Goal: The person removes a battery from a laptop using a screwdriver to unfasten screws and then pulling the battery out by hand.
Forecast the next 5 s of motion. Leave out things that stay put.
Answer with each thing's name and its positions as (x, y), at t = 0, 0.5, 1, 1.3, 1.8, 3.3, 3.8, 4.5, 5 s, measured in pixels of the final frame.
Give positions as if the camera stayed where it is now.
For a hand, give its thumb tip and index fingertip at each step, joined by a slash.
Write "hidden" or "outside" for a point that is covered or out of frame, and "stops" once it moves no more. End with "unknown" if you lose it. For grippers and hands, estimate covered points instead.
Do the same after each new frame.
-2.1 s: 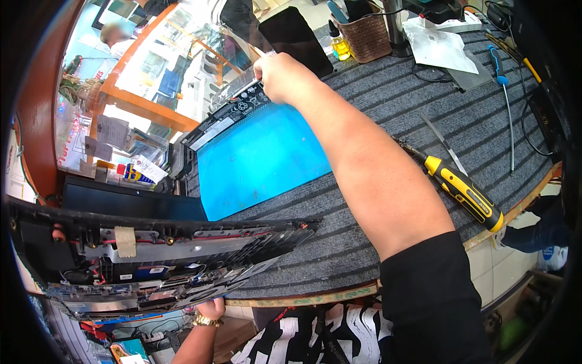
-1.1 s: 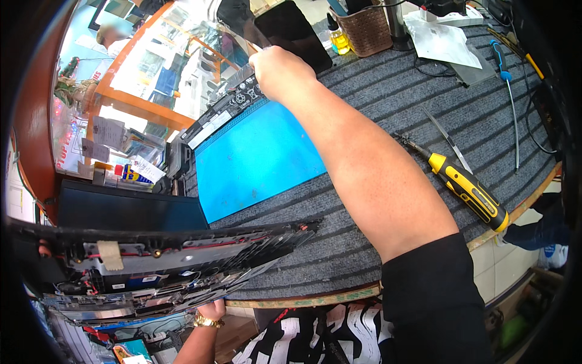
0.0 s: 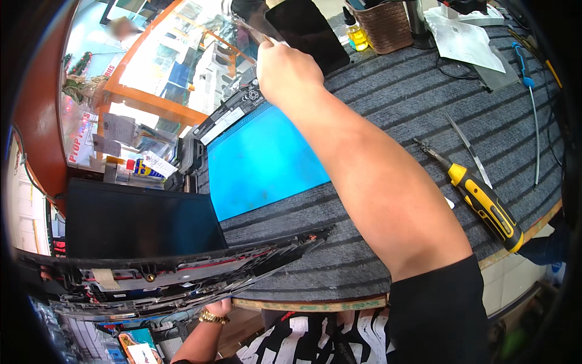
long flat black laptop battery: (236, 107) (236, 109) (235, 89) (244, 47) hidden hidden hidden hidden hidden
left hand: (224, 289)/(224, 278) (224, 290)/(225, 279) (225, 286)/(223, 274) (227, 281)/(224, 269) (228, 271)/(223, 269) (224, 265)/(221, 261) (221, 263)/(218, 260) (227, 265)/(223, 263) (237, 269)/(230, 266)
right hand: (270, 65)/(274, 62) (269, 67)/(270, 65) (254, 43)/(259, 42) outside unknown

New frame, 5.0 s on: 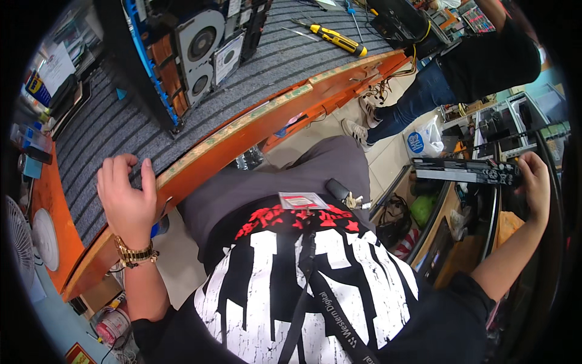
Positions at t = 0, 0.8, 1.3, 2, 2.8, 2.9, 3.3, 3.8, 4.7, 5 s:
long flat black laptop battery: (467, 171) (468, 172) (458, 179) (474, 205) (474, 214) (471, 211) (469, 188) (466, 184) (408, 29) outside
left hand: (143, 162)/(133, 162) (142, 165)/(132, 169) (142, 168)/(132, 170) (151, 164)/(137, 164) (150, 162)/(136, 163) (150, 163)/(135, 164) (150, 165)/(135, 167) (147, 164)/(134, 167) (147, 159)/(137, 163) (294, 218)/(291, 202)
right hand: (520, 159)/(519, 164) (514, 167)/(512, 171) (505, 172)/(503, 176) (521, 203)/(518, 206) (519, 215)/(516, 219) (517, 209)/(514, 213) (517, 188)/(514, 192) (513, 181)/(510, 184) (464, 41)/(459, 42) outside

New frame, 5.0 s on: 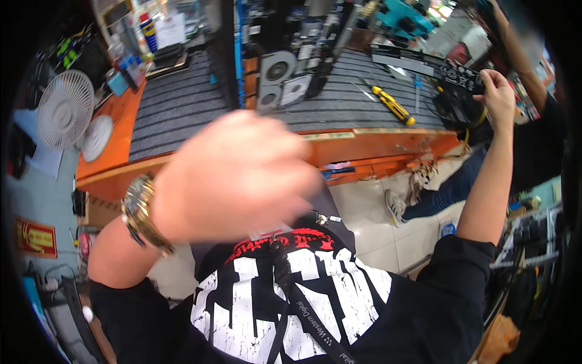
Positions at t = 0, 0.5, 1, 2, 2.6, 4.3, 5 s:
long flat black laptop battery: (427, 66) (389, 37) (343, 12) (256, 27) (253, 31) (444, 200) (428, 191)
left hand: (282, 198)/(283, 183) (380, 214)/(411, 173) (95, 101)/(99, 100) (146, 171)/(143, 166) (144, 180)/(140, 176) (168, 136)/(161, 129) (165, 136)/(160, 126)
right hand: (482, 70)/(479, 71) (424, 20)/(423, 23) (370, 3)/(371, 5) (284, 19)/(283, 22) (284, 24)/(284, 27) (471, 168)/(475, 172) (460, 180)/(463, 184)

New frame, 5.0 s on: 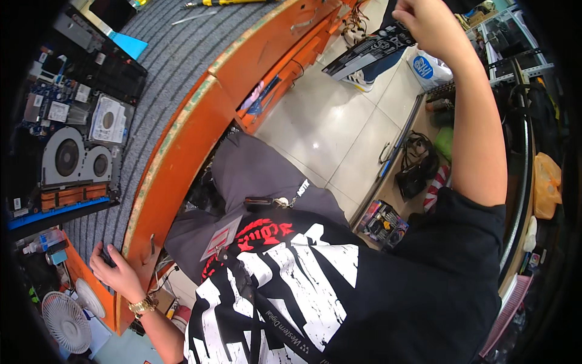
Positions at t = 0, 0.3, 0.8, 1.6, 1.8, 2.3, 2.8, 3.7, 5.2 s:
long flat black laptop battery: (368, 53) (400, 71) (459, 75) (436, 53) (416, 56) (388, 69) (377, 71) (376, 68) (311, 74)
left hand: (108, 247)/(99, 245) (105, 244)/(98, 242) (113, 243)/(103, 242) (108, 245)/(101, 245) (152, 233)/(146, 226) (266, 55)/(301, 91) (254, 64)/(275, 71) (263, 71)/(278, 76) (251, 82)/(276, 59)
right hand: (401, 15)/(408, 18) (439, 38)/(444, 40) (517, 57)/(517, 61) (519, 55)/(514, 55) (506, 59)/(501, 61) (496, 88)/(490, 87) (461, 130)/(468, 130) (454, 124)/(460, 124) (342, 144)/(345, 115)

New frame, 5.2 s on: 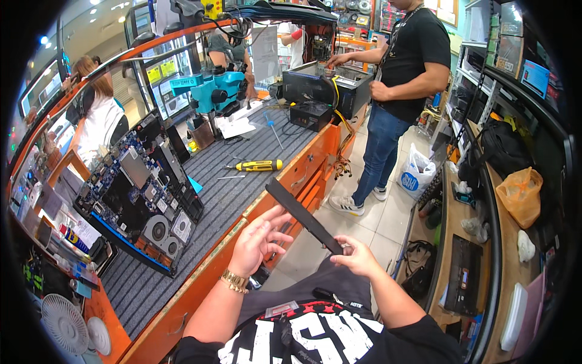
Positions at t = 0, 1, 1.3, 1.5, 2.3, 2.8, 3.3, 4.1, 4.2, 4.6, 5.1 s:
long flat black laptop battery: (305, 217) (279, 239) (282, 238) (283, 238) (265, 218) (268, 216) stops
left hand: (266, 222)/(279, 209) (266, 228)/(263, 223) (271, 231)/(266, 223) (271, 231)/(265, 221) (269, 219)/(256, 202) (268, 212)/(257, 199) stops
right hand: (330, 260)/(332, 241) (317, 272)/(311, 255) (320, 265)/(316, 247) (324, 260)/(320, 243) (337, 252)/(333, 245) (340, 251)/(332, 247) (339, 239)/(320, 245) (334, 237)/(315, 244) stops

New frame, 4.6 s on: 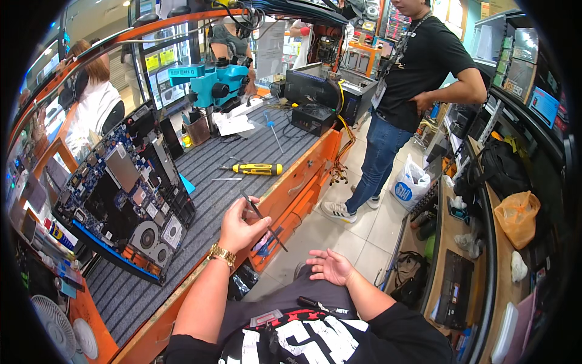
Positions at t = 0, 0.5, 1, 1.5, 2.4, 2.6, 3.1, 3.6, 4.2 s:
left hand: (268, 220)/(256, 203) (268, 221)/(256, 204) (267, 221)/(256, 202) (266, 221)/(255, 204) (269, 221)/(257, 204) (271, 222)/(258, 204) (271, 236)/(257, 216) (267, 234)/(252, 222) (278, 241)/(268, 222)
right hand: (329, 248)/(310, 253) (329, 247)/(310, 253) (329, 247)/(309, 253) (330, 247)/(309, 252) (331, 247)/(311, 252) (331, 249)/(310, 254) (324, 241)/(302, 251) (311, 232)/(310, 242) (296, 170)/(296, 167)

